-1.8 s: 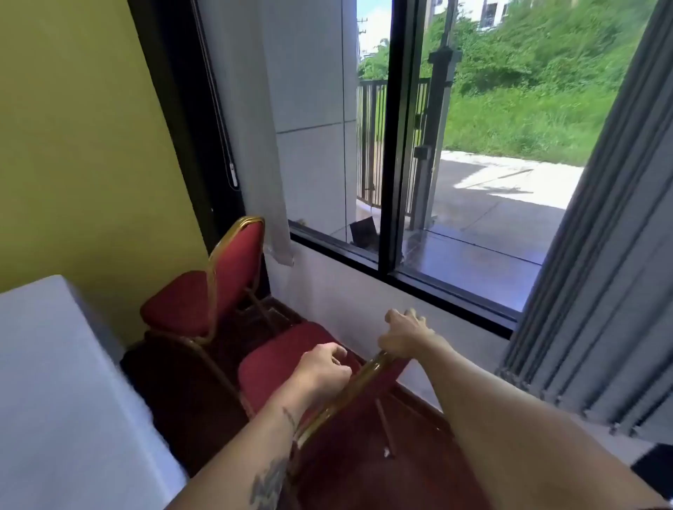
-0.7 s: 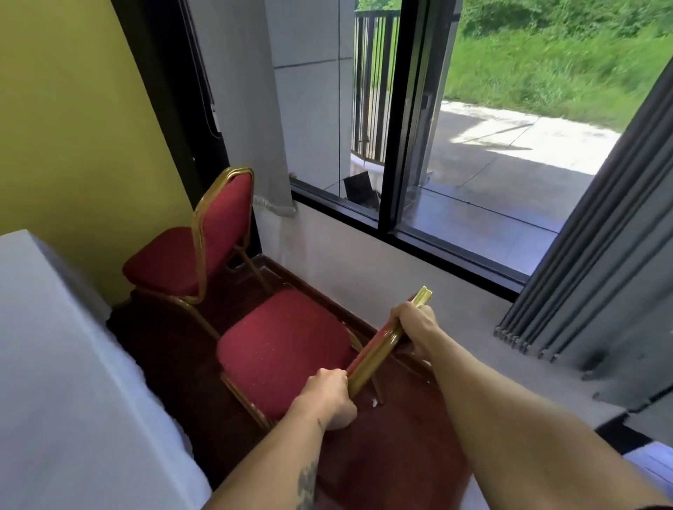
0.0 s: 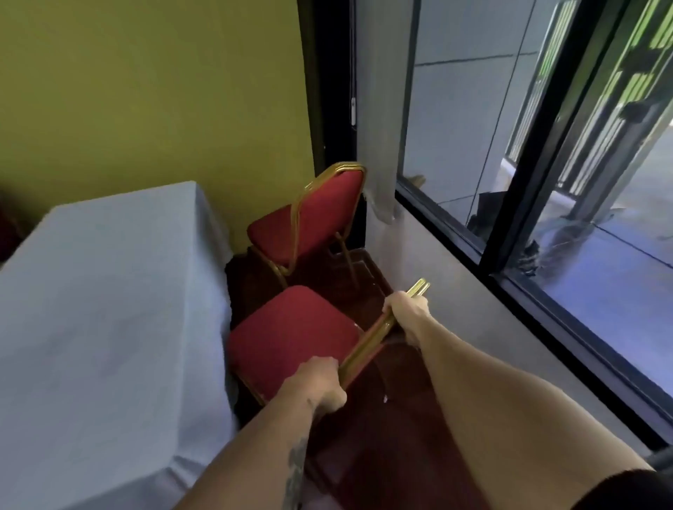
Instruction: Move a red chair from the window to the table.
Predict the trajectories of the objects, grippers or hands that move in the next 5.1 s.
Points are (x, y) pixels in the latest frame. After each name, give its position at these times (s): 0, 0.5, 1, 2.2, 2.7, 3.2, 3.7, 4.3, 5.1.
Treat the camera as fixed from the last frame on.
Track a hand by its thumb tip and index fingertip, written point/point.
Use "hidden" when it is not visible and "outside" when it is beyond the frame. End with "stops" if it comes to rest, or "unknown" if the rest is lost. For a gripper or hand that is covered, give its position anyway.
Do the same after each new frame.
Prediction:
red chair with gold frame: (321, 347) (317, 354) (343, 351) (284, 343) (273, 322) (264, 318) (257, 297) stops
red chair with gold frame: (310, 224) (310, 224) (310, 224) (310, 224) (310, 224) (310, 224) (310, 224) (303, 236) (304, 238)
left hand: (337, 395)/(341, 383) (337, 399)/(335, 382) (385, 397)/(375, 385) (347, 337)/(334, 334) (334, 301)/(323, 300) (316, 301)/(305, 303) (295, 213)/(287, 211) (314, 179)/(305, 169) (326, 196)/(323, 200)
right hand: (382, 310)/(399, 302) (381, 314)/(396, 304) (405, 308)/(413, 297) (335, 268)/(330, 264) (311, 246)/(305, 245) (289, 248)/(289, 250) (309, 203)/(310, 188) (344, 175)/(335, 164) (352, 178)/(347, 176)

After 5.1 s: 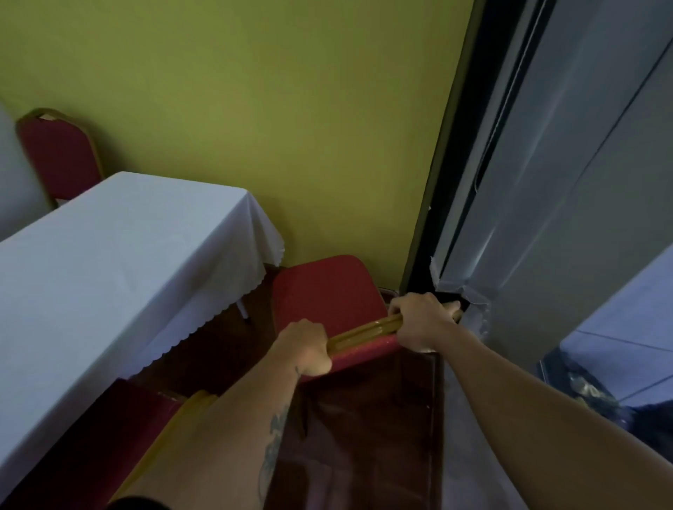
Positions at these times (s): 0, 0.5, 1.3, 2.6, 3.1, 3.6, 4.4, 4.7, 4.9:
red chair with gold frame: (126, 447) (126, 447) (126, 447) (126, 447) (126, 447) (126, 447) outside outside outside
red chair with gold frame: (342, 321) (338, 341) (295, 337) (243, 305) (231, 302) (238, 309) stops
left hand: (321, 361)/(320, 357) (324, 412)/(326, 404) (317, 390)/(315, 371) (253, 324)/(255, 306) (242, 317)/(239, 313) (169, 407)/(179, 425) outside outside outside
right hand: (402, 337)/(393, 329) (428, 345)/(437, 325) (352, 320)/(362, 306) (267, 258)/(272, 256) (257, 251)/(261, 253) (216, 347)/(229, 339) (134, 428)/(167, 394) (75, 437)/(122, 387) outside

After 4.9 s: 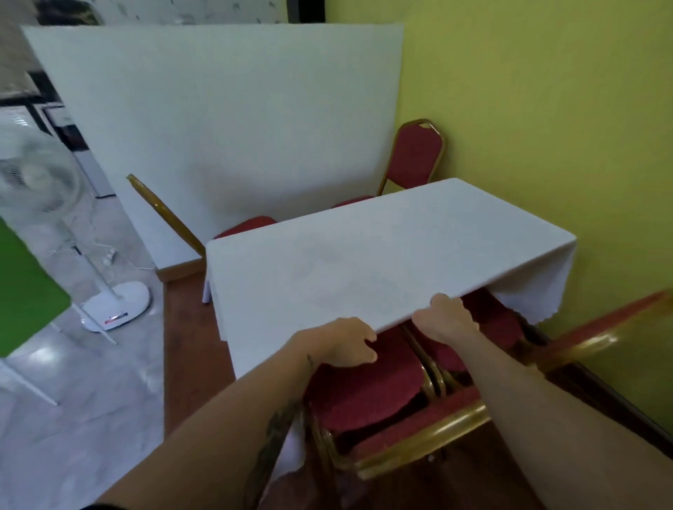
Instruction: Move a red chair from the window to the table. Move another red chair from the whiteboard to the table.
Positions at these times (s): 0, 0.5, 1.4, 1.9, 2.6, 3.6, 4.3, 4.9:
red chair with gold frame: (195, 240) (195, 240) (196, 215) (197, 216) (209, 212) (221, 199) (213, 199) (227, 197)
left hand: (371, 354)/(370, 339) (157, 237)/(179, 232) (112, 183)/(120, 172) (134, 191)/(145, 183) (161, 192)/(164, 189) (188, 163)/(186, 165) (200, 162)/(203, 163) (225, 157)/(237, 162)
right hand: (418, 317)/(432, 312) (226, 244)/(232, 228) (152, 197)/(155, 193) (142, 200)/(154, 199) (175, 203)/(175, 202) (181, 186)/(190, 190) (167, 173)/(172, 175) (191, 167)/(200, 173)

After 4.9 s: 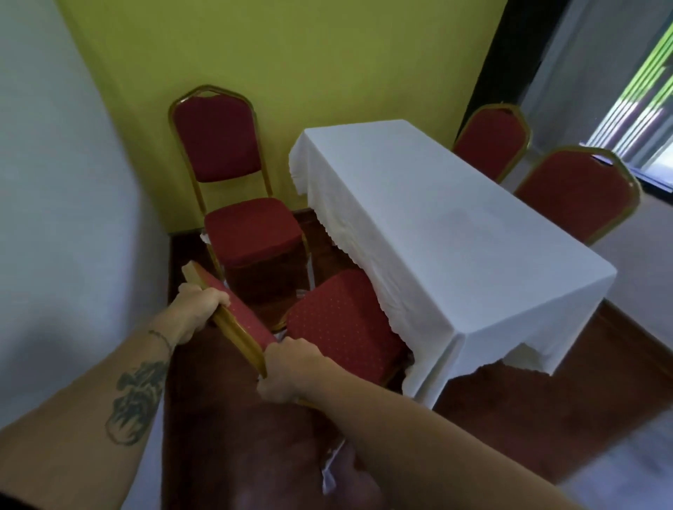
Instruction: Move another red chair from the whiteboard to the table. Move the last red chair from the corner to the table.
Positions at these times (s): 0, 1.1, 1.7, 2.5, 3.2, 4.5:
red chair with gold frame: (305, 336) (318, 295) (323, 282) (322, 245) stops
red chair with gold frame: (237, 195) (237, 195) (237, 195) (237, 195) (237, 195) (234, 175)
left hand: (229, 299)/(211, 298) (273, 237)/(263, 222) (297, 219)/(266, 200) (184, 154)/(189, 152) (149, 94)/(157, 96) (176, 113)/(171, 109)
right hand: (260, 379)/(275, 362) (276, 290)/(294, 269) (301, 270)/(317, 250) (233, 177)/(244, 160) (195, 110)/(204, 107) (181, 95)/(216, 104)

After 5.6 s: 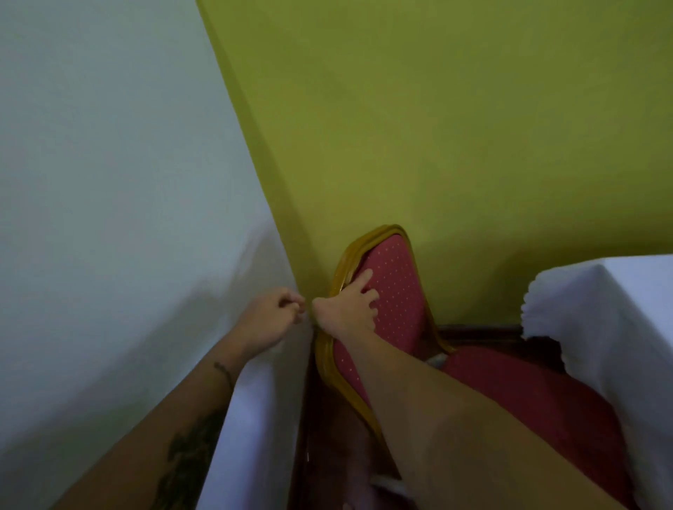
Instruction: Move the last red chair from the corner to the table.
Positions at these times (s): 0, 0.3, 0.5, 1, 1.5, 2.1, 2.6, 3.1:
red chair with gold frame: (431, 363) (441, 403) (450, 411) (483, 432) (502, 445) (567, 442) (567, 444) (568, 451)
left hand: (292, 309)/(303, 310) (356, 308)/(354, 307) (374, 335)/(371, 329) (420, 404)/(406, 397) (447, 447)/(431, 446) (601, 462)/(544, 421) outside/(569, 452) outside
right hand: (316, 302)/(373, 273) (311, 365)/(372, 321) (328, 407)/(389, 343) (382, 505)/(426, 405) outside/(452, 439) outside/(578, 462) outside outside

